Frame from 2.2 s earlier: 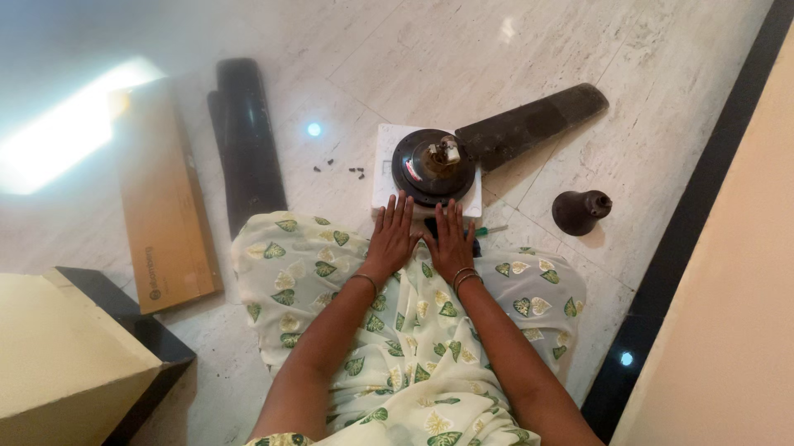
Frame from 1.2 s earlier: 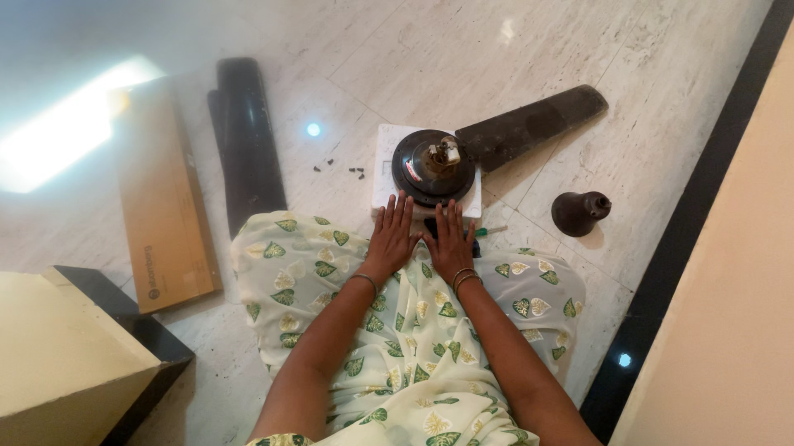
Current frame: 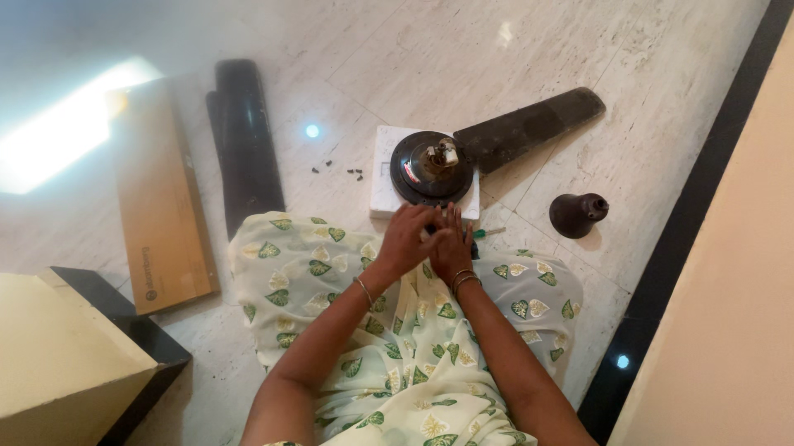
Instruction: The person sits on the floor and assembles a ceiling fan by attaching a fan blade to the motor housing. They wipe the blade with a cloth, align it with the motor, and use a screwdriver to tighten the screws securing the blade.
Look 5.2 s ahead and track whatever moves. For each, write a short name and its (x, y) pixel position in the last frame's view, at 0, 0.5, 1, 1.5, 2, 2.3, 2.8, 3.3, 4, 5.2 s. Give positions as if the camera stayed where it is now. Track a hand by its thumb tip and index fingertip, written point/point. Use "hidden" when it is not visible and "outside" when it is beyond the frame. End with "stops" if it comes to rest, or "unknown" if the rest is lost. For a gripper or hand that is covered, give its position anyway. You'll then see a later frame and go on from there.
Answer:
round dark fan motor housing: (431, 170) (431, 170) (431, 170) (431, 170) (431, 170) (431, 170) (431, 170) (437, 173) (430, 188) (431, 192)
white foam block: (424, 176) (424, 176) (424, 176) (424, 176) (424, 176) (424, 176) (435, 179) (431, 180) (424, 193) (425, 196)
dark wiping cloth: (473, 248) (473, 248) (473, 248) (473, 248) (473, 248) (456, 223) (447, 248) stops
left hand: (452, 232)/(441, 224) outside outside outside (389, 188)/(369, 163) (392, 208)/(380, 183) (396, 225)/(387, 199) (398, 224)/(373, 194) (408, 236)/(373, 190) (416, 243)/(385, 192)
right hand: (428, 238)/(438, 207) (418, 238)/(434, 206) (418, 242)/(432, 210) (421, 256)/(419, 243) (429, 245)/(430, 233) (453, 229)/(452, 224) (481, 223)/(489, 207) (471, 221)/(482, 205) (471, 231)/(481, 221) (467, 170)/(466, 165)

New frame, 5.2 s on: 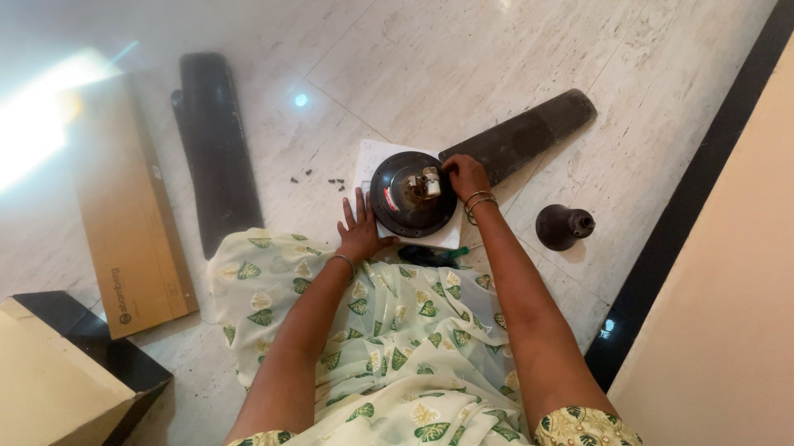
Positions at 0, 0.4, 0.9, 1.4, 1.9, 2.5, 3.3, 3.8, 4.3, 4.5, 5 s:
dark fan blade with gold ornament: (520, 139) (520, 139) (520, 139) (520, 139) (520, 139) (520, 139) (525, 138) (525, 140) (515, 152) (498, 134) (248, 196)
small dark screw: hidden hidden (443, 166) (449, 164) (395, 177) (324, 195) stops
left hand: (398, 244)/(366, 193) (398, 244)/(366, 194) (398, 243)/(367, 193) (399, 244)/(367, 194) (393, 240)/(367, 193) (388, 234)/(370, 191) (395, 244)/(363, 192) (396, 243)/(363, 192) (397, 241)/(365, 192) (386, 227)/(364, 184) (153, 255)/(258, 198)
right hand: (449, 170)/(448, 165) (448, 168)/(451, 168) (450, 170)/(445, 165) (448, 159)/(447, 154) (327, 218)/(329, 218) (351, 223)/(349, 214) (481, 191)/(477, 189) (485, 191)/(489, 188) (512, 247)/(513, 232) (500, 259)/(498, 242) (469, 250)/(452, 237)

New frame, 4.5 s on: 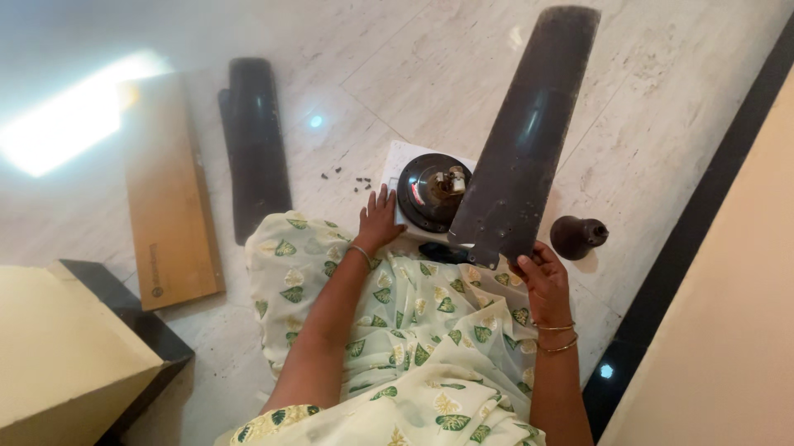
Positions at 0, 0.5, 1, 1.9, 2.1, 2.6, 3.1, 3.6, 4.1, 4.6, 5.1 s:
dark fan blade with gold ornament: (528, 139) (301, 176) (343, 252) (235, 169) (233, 166) (229, 174) (235, 165) stops
dark wiping cloth: (442, 253) (442, 253) (442, 253) (442, 253) (442, 253) (442, 253) (433, 251) (459, 235) (454, 206) (415, 203) (400, 176)
left hand: (408, 227)/(390, 184) (214, 222)/(306, 181) (151, 282)/(172, 248) (208, 242)/(215, 225) (214, 244)/(218, 228) (242, 262)/(252, 258) (222, 227)/(204, 225) (402, 212)/(393, 196) (411, 230)/(403, 207) (409, 235)/(400, 200) (415, 238)/(392, 193)
right hand: (522, 257)/(521, 242) (496, 244)/(482, 230) (526, 229)/(509, 224) (460, 243)/(462, 225) (459, 243)/(460, 226) (480, 236)/(482, 223) (436, 268)/(440, 246) (476, 238)/(480, 233) (462, 222)/(461, 211) (417, 228)/(411, 207) (400, 193)/(402, 177)

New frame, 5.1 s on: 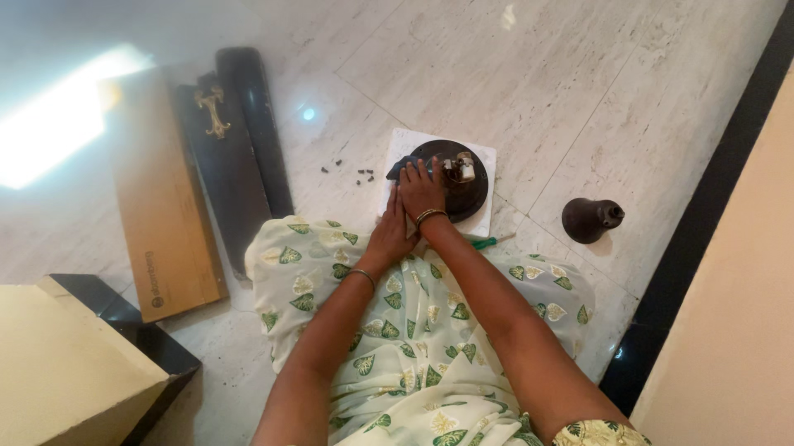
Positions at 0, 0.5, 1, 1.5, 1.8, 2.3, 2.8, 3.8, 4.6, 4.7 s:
dark wiping cloth: (402, 168) (429, 145) (462, 145) (481, 202) (466, 213) (428, 225) (400, 182) (407, 149) (466, 152) (469, 155)
left hand: (421, 233)/(394, 186) (417, 240)/(409, 193) (421, 235)/(412, 193) (417, 235)/(409, 191) (417, 234)/(408, 190) (404, 213)/(391, 180) (386, 199)/(372, 176) (404, 205)/(384, 174) (412, 214)/(396, 177) (413, 215)/(396, 176)
right hand: (403, 185)/(405, 168) (438, 143)/(442, 143) (469, 156)/(466, 147) (485, 196)/(483, 183) (473, 215)/(472, 202) (438, 227)/(433, 213) (396, 199)/(403, 196) (399, 171)/(401, 163) (473, 158)/(465, 149) (480, 163)/(473, 150)

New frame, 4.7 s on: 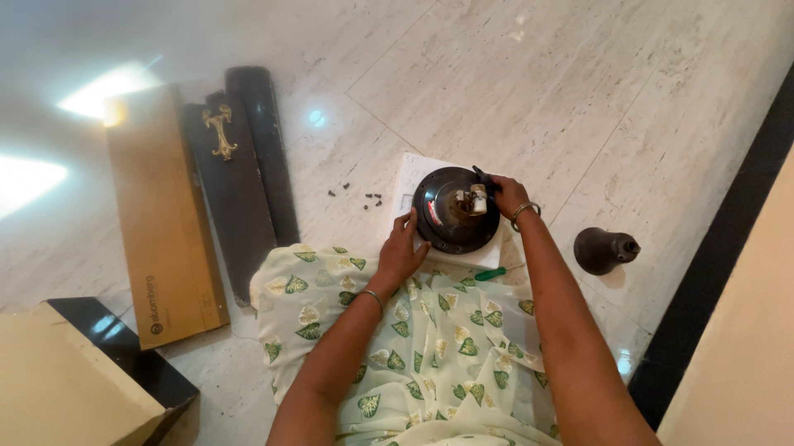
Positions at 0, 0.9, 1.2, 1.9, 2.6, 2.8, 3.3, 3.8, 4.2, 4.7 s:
dark wiping cloth: (486, 182) (474, 247) (461, 252) (420, 226) (405, 192) (403, 193) (404, 203) (430, 190) (451, 179) (490, 202)
left hand: (429, 246)/(413, 207) (431, 250)/(408, 207) (432, 248)/(407, 206) (420, 228)/(409, 207) (409, 221)/(394, 200) (410, 222)/(397, 201) (411, 222)/(396, 201) (415, 223)/(403, 202) (420, 224)/(413, 206) (423, 224)/(414, 203)
right hand: (497, 189)/(489, 175) (482, 254)/(493, 226) (470, 262)/(477, 231) (421, 256)/(418, 233) (399, 215)/(401, 197) (400, 219)/(400, 197) (402, 231)/(400, 207) (414, 181)/(416, 181) (463, 178)/(457, 169) (497, 207)/(492, 188)

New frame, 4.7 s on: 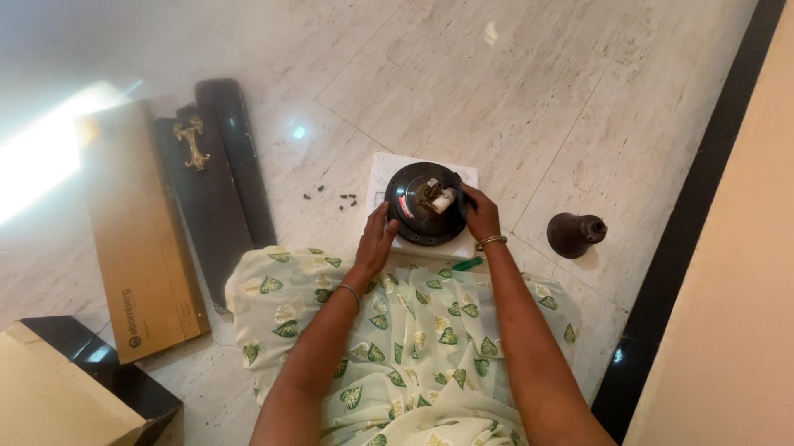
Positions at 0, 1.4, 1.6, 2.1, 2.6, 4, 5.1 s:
dark fan blade with gold ornament: (206, 206) (206, 206) (206, 206) (206, 206) (206, 202) (557, 206) (497, 308)
dark wiping cloth: (462, 198) (398, 255) (402, 260) (401, 279) (408, 278) (651, 244) (462, 266)
left hand: (394, 223)/(385, 204) (390, 221)/(381, 203) (388, 220)/(379, 203) (354, 229)/(342, 203) (233, 264)/(196, 263) (390, 264)/(396, 253) (377, 276)/(406, 269)
right hand: (469, 203)/(463, 185) (401, 263)/(396, 239) (407, 268)/(399, 248) (415, 292)/(402, 277) (418, 289)/(408, 278) (692, 256)/(686, 223) (447, 272)/(431, 253)

